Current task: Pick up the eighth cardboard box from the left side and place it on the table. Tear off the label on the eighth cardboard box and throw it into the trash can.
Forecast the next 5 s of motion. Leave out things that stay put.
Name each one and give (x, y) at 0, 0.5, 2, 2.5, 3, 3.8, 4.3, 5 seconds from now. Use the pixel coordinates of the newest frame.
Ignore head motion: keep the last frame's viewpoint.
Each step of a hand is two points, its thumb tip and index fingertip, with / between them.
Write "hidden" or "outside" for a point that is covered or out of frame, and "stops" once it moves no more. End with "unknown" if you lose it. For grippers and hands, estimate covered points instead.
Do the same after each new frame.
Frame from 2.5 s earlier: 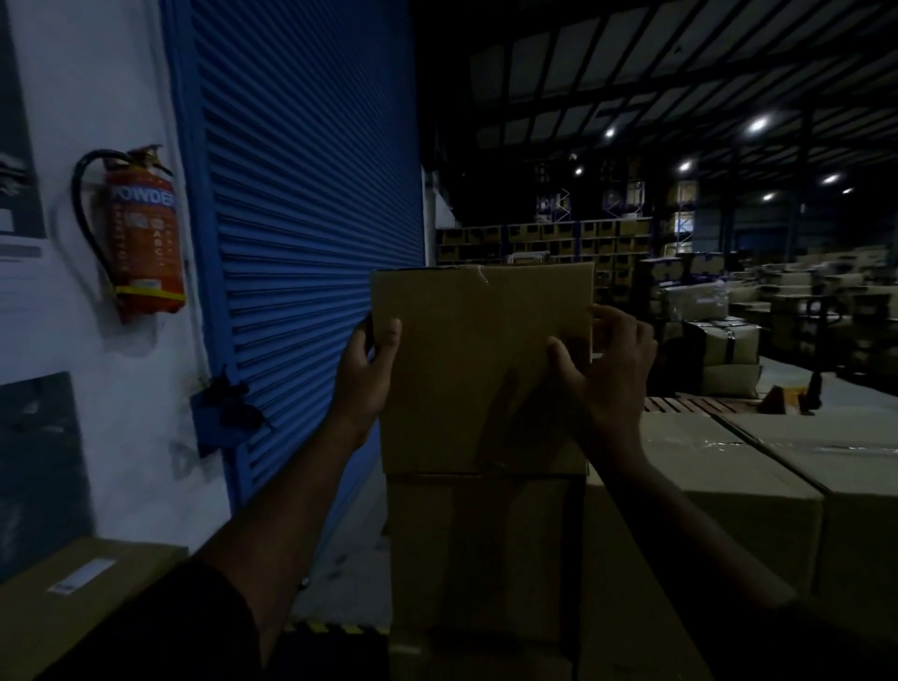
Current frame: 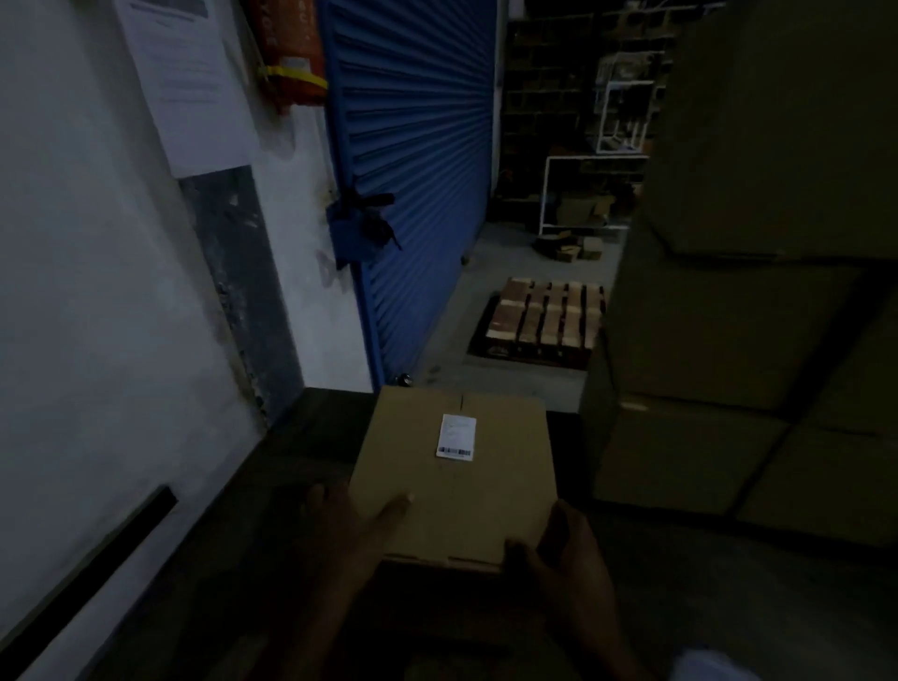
taped brown cardboard box: (453, 484) outside outside outside outside outside outside outside
white barcode label: (456, 437) outside outside outside outside outside outside outside
left hand: (411, 482)/(349, 480) outside/(700, 628) outside outside outside outside (881, 624)/(794, 552) outside/(841, 528)
right hand: (506, 526)/(556, 479) outside outside outside outside outside outside outside

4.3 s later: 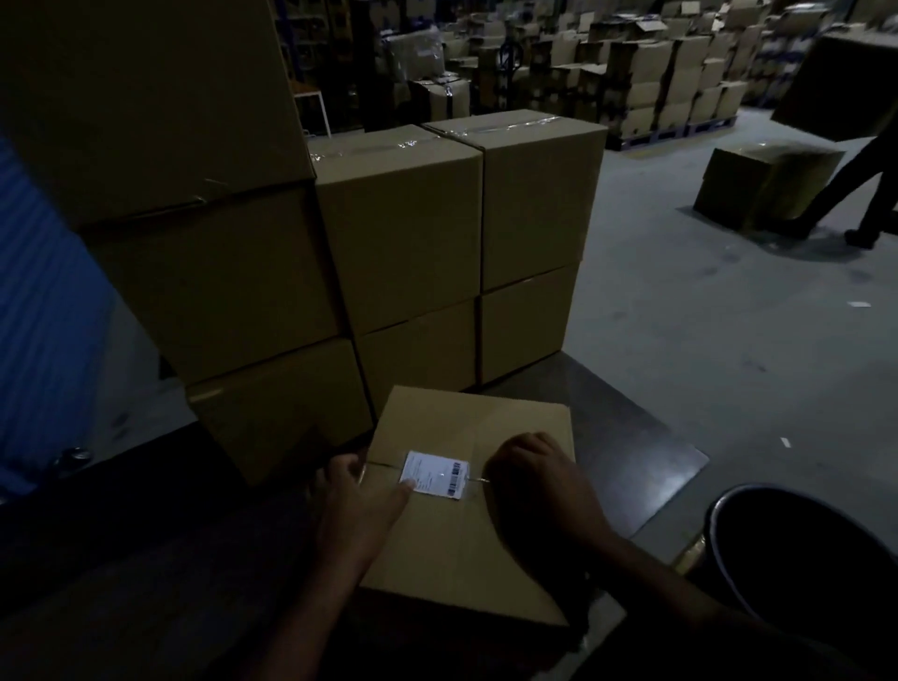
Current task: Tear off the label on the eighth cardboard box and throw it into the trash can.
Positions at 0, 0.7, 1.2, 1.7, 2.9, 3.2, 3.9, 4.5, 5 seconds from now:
left hand: (410, 476)/(360, 454) (439, 465)/(382, 415) (443, 465)/(383, 415) (441, 466)/(383, 415) (441, 476)/(353, 431) (457, 466)/(370, 421) (455, 468)/(366, 417) (454, 470)/(366, 418) (459, 461)/(392, 392)
right hand: (494, 472)/(490, 462) (442, 465)/(438, 448) (451, 463)/(452, 455) (456, 460)/(458, 455) (490, 467)/(483, 463) (464, 469)/(461, 466) (470, 467)/(465, 473) (471, 467)/(469, 464) (504, 531)/(503, 504)

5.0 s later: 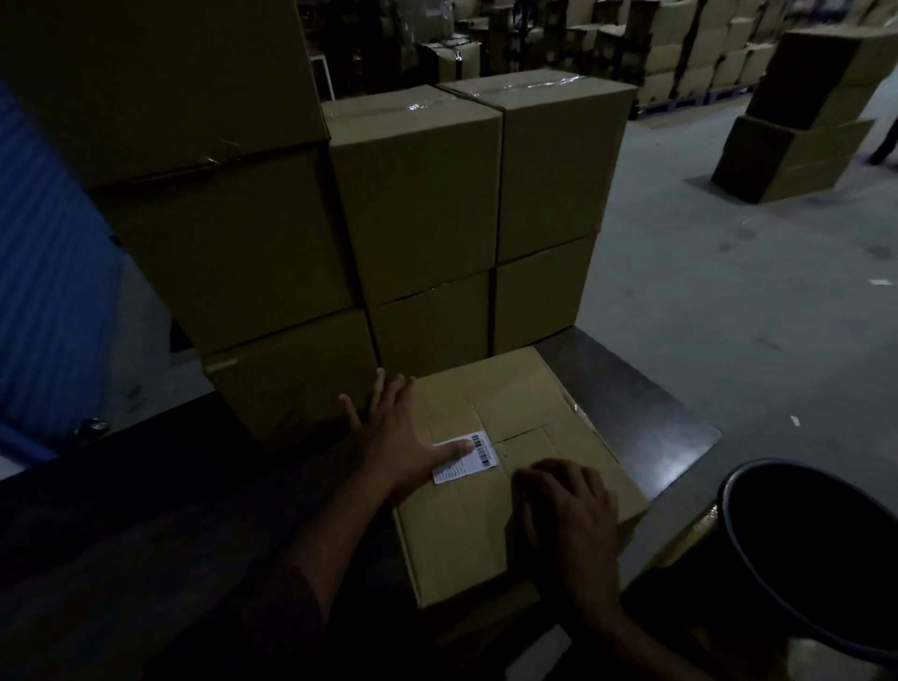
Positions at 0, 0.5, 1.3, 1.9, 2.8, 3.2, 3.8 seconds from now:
taped brown cardboard box: (505, 480) (475, 467) (471, 464) (471, 466) (469, 465) (450, 479) (452, 479)
white barcode label: (463, 456) (457, 453) (455, 456) (455, 456) (451, 455) (449, 468) (449, 471)
left hand: (476, 433)/(407, 365) (460, 438)/(384, 378) (470, 434)/(391, 384) (467, 437)/(392, 384) (416, 418)/(380, 391) (410, 454)/(339, 411) (455, 435)/(368, 392)
right hand: (521, 501)/(520, 475) (482, 418)/(477, 412) (472, 434)/(471, 425) (478, 432)/(476, 424) (504, 474)/(504, 446) (486, 435)/(474, 419) (465, 439)/(466, 426)

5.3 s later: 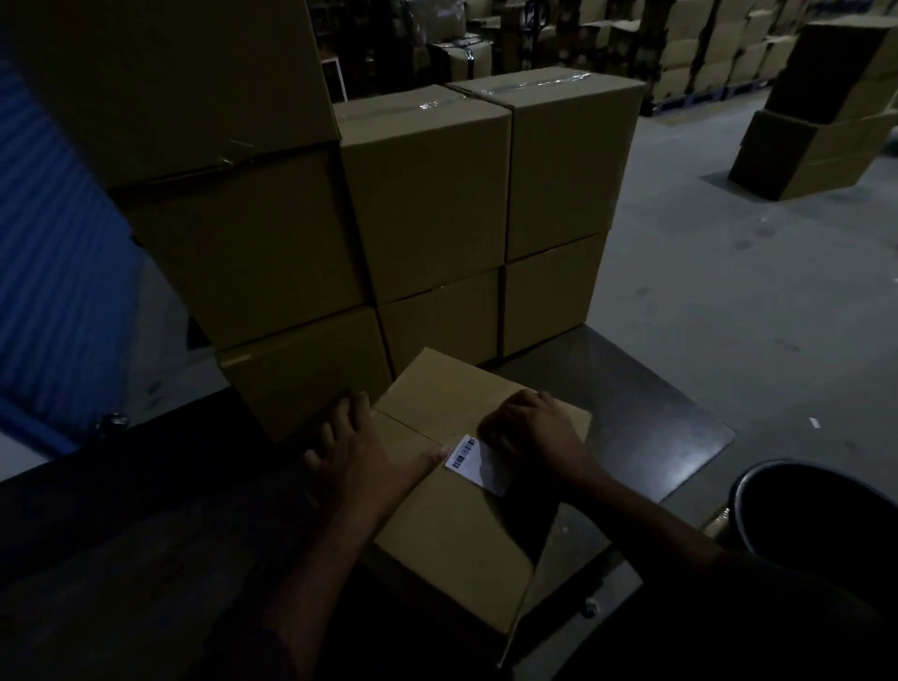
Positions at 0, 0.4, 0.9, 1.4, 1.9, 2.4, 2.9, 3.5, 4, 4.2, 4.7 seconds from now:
taped brown cardboard box: (460, 491) (456, 493) (456, 494) (453, 494) (453, 494) (451, 493) (452, 492) (451, 494) (444, 487) (458, 480) (578, 487)
white barcode label: (477, 463) (466, 463) (468, 463) (462, 461) (463, 460) (466, 465) (474, 467) (486, 457) (573, 456) (617, 488) (832, 556)
left hand: (450, 442)/(362, 387) (461, 434)/(378, 389) (462, 433)/(380, 390) (459, 433)/(380, 390) (459, 432)/(380, 392) (435, 418)/(381, 388) (434, 418)/(380, 388) (436, 418)/(383, 388) (443, 424)/(394, 393) (513, 433)/(473, 393) (810, 546)/(767, 474)
right hand: (489, 429)/(481, 420) (475, 440)/(476, 431) (482, 439)/(483, 438) (485, 452)/(496, 444) (478, 424)/(491, 433) (470, 427)/(479, 440) (474, 430)/(473, 433) (499, 442)/(491, 427) (585, 450)/(572, 447) (627, 485)/(622, 482) (854, 564)/(843, 563)

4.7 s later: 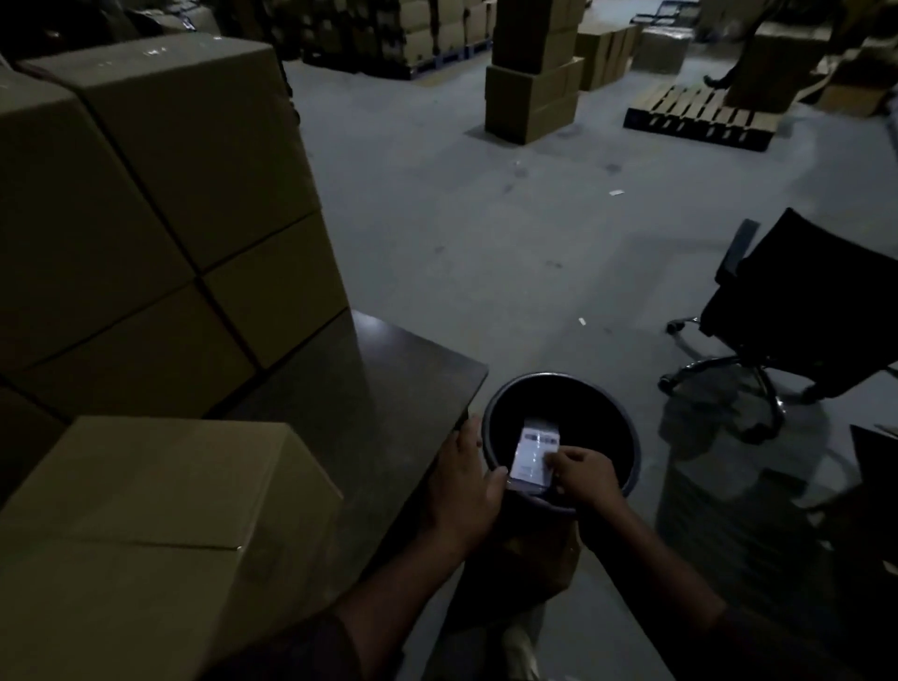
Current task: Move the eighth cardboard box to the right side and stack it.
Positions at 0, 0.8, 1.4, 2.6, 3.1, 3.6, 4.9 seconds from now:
taped brown cardboard box: (161, 541) (161, 541) (138, 589) (187, 576) (139, 198) outside outside
left hand: (506, 459)/(473, 408) (414, 409)/(374, 373) (126, 565)/(94, 550) (27, 669)/(1, 668) unknown
right hand: (548, 454)/(539, 458) (418, 415)/(406, 415) (133, 576)/(104, 533) (281, 487)/(271, 412) (326, 258)/(297, 90) outside outside

